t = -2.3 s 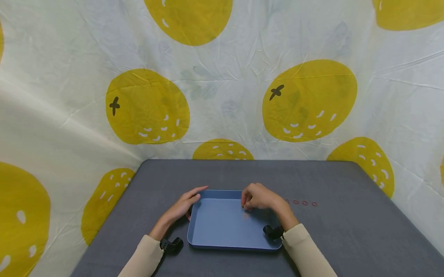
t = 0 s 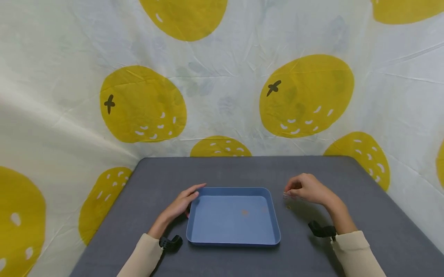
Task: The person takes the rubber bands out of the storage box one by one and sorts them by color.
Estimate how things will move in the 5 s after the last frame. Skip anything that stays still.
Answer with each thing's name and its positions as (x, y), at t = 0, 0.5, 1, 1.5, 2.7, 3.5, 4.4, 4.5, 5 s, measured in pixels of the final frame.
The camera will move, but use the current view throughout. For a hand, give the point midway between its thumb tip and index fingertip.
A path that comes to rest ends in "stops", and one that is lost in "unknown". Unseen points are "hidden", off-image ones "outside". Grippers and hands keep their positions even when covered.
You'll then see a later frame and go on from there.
orange rubber band: (284, 195) (297, 203) (298, 206) stops
right hand: (291, 195) (304, 204) (304, 207) (304, 209) (302, 205) (286, 197) (246, 198) (246, 199) (248, 211)

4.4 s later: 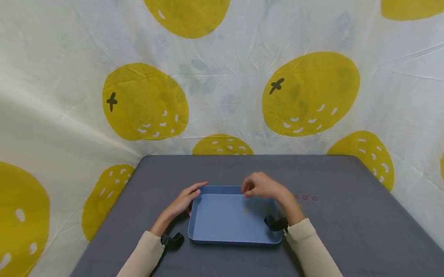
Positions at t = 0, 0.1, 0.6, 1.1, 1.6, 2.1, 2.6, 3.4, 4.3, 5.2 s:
orange rubber band: (247, 212) (247, 212) (247, 212) (246, 211) (246, 211) (246, 212) (247, 211) (246, 205) (260, 196) (295, 195)
right hand: (248, 196) (248, 198) (250, 210) (250, 210) (251, 210) (251, 211) (251, 210) (252, 203) (265, 196) (302, 195)

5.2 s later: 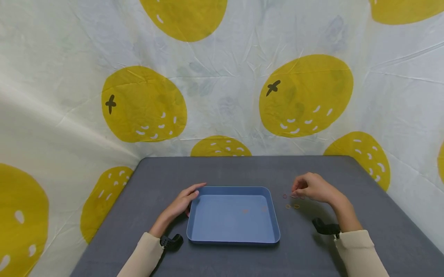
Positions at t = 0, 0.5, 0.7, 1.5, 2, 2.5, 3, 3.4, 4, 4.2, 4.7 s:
orange rubber band: (292, 195) (305, 204) (307, 205) stops
right hand: (299, 195) (312, 203) (313, 205) (313, 206) (313, 205) (309, 199) (297, 194) (274, 190) (247, 196) (246, 201) (249, 208)

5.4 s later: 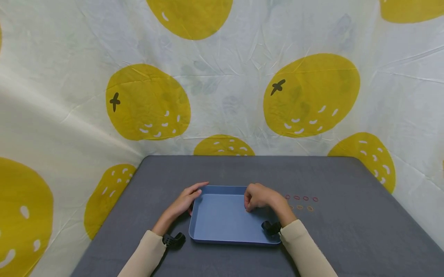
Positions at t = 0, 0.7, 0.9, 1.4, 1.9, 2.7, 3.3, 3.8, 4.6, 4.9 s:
orange rubber band: (248, 210) (248, 209) (247, 208) (246, 207) (244, 205) (250, 193) (269, 192) (286, 194) (314, 201) (320, 205)
right hand: (252, 211) (253, 209) (252, 206) (250, 206) (250, 204) (255, 194) (276, 192) (292, 195) (321, 200) (326, 205)

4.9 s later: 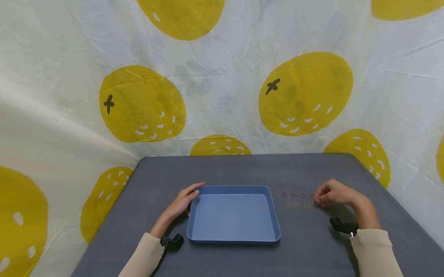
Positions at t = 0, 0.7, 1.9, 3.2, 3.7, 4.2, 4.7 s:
right hand: (322, 203) (323, 205) (312, 196) (307, 195) (307, 195) (301, 194) (280, 191)

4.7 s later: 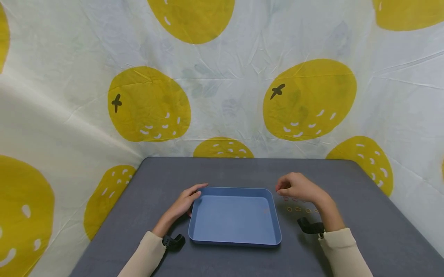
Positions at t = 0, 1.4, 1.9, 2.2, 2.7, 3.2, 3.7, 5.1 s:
pink rubber band: (266, 212) hidden hidden hidden hidden hidden (251, 208) (248, 204)
right hand: (282, 195) (260, 206) (256, 207) (257, 203) stops

